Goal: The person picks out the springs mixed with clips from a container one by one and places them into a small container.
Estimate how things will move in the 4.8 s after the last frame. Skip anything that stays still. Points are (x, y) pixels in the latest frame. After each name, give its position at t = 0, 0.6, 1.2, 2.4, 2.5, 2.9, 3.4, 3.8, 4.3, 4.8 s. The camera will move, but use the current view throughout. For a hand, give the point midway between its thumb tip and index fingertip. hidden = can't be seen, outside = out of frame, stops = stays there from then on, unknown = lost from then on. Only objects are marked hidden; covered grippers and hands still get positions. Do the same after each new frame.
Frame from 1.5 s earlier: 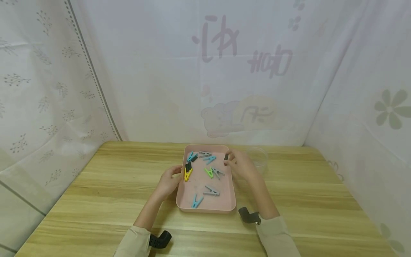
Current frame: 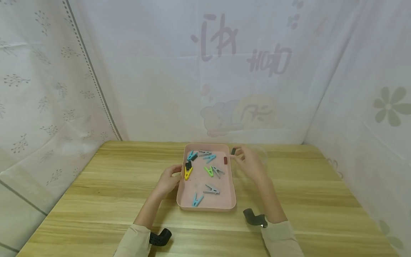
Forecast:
black spring: (234, 151) (238, 150) (242, 148) (252, 148) (254, 148) (257, 148) (261, 149) (263, 150) stops
right hand: (240, 153) (245, 151) (249, 149) (259, 149) (260, 149) (264, 149) (268, 150) (269, 150) (270, 153) (270, 154)

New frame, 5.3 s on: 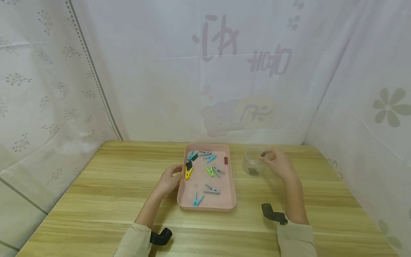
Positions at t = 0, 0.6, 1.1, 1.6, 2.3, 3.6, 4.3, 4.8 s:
black spring: (263, 154) (263, 154) (262, 155) (254, 159) stops
right hand: (270, 155) (269, 155) (268, 156) (270, 153) (264, 151) (249, 151) (242, 151) (239, 152)

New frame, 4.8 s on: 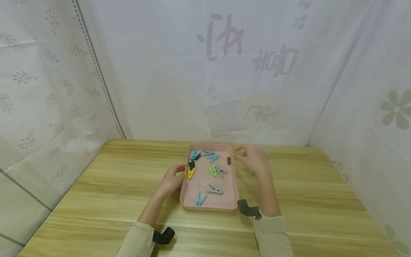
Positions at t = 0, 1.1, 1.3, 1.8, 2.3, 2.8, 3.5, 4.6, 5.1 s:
dark red spring: (229, 161) (229, 161) (229, 161) (229, 161) (229, 159) (229, 157) (228, 154) stops
right hand: (242, 153) (237, 156) (236, 156) (236, 159) (236, 160) (237, 162) (235, 158) (233, 154) (235, 152)

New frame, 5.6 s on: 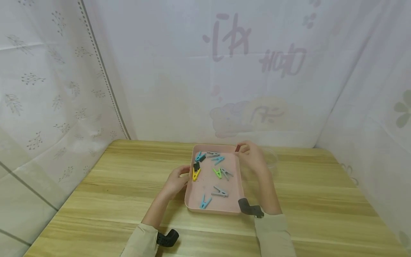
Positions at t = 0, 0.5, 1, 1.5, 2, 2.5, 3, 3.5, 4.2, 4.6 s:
dark red spring: (238, 148) (244, 149) (249, 150) (253, 151) (258, 151) (262, 152) (265, 153) (268, 152) (271, 153) (272, 155)
right hand: (245, 150) (250, 150) (255, 151) (260, 151) (264, 154) (267, 155) (271, 156) (274, 155) (277, 156) (277, 158)

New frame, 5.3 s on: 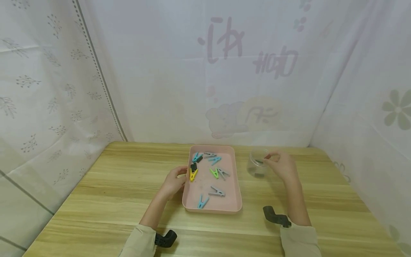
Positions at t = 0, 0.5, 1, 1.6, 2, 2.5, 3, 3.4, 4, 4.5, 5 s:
right hand: (272, 159) (273, 157) (275, 153) (269, 152) (263, 152) (251, 151) (241, 151) (232, 152) (219, 156) (212, 157) (209, 160)

